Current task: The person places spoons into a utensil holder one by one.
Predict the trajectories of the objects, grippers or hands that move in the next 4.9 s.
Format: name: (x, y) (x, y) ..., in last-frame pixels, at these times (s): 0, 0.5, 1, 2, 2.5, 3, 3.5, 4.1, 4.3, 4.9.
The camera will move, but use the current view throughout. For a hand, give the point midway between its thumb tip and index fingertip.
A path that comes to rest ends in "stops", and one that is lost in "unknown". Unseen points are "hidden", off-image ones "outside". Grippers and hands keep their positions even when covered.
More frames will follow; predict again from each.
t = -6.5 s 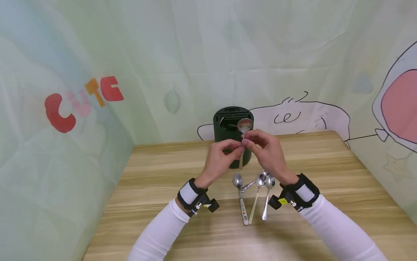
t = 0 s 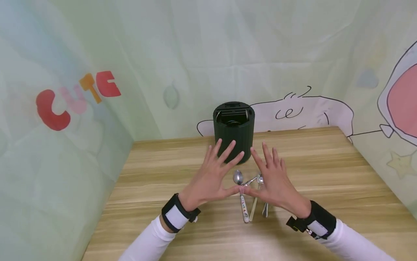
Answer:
spoon with white patterned handle: (242, 196) (242, 196) (242, 196) (231, 203) (229, 206) (228, 191) (234, 170) (230, 177) (231, 175) (243, 173)
left hand: (235, 171) (233, 186) (233, 199) (228, 205) (226, 205) (227, 187) (208, 162) (222, 171) (222, 170) (235, 169)
right hand: (238, 169) (236, 194) (235, 205) (238, 208) (235, 208) (236, 199) (238, 187) (232, 194) (231, 183) (235, 166)

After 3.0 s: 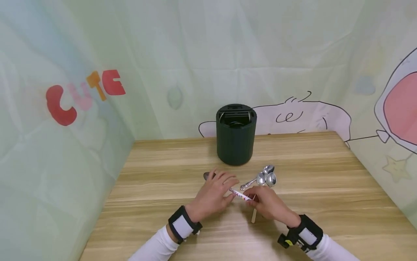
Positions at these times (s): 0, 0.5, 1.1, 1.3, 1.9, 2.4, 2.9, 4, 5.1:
spoon with white patterned handle: (231, 190) (237, 169) (233, 175) (234, 174) (248, 171) (250, 144) (246, 127) (247, 110) (245, 111)
left hand: (228, 186) (211, 161) (224, 171) (225, 170) (238, 168) (240, 142) (236, 126) (237, 108) (235, 109)
right hand: (237, 198) (239, 187) (234, 193) (233, 183) (238, 165) (240, 140) (236, 122) (237, 105) (236, 106)

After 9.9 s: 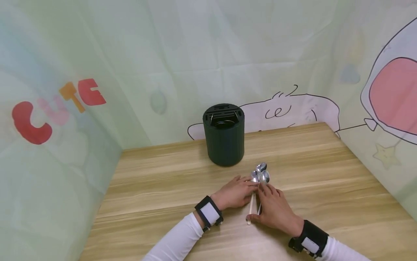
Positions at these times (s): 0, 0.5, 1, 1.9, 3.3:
spoon with cream handle: (252, 197) (252, 196) (247, 199) (243, 198) (240, 178)
left hand: (247, 191) (244, 193) (240, 198) (236, 196) (233, 175)
right hand: (243, 199) (245, 202) (248, 206) (248, 202) (235, 175)

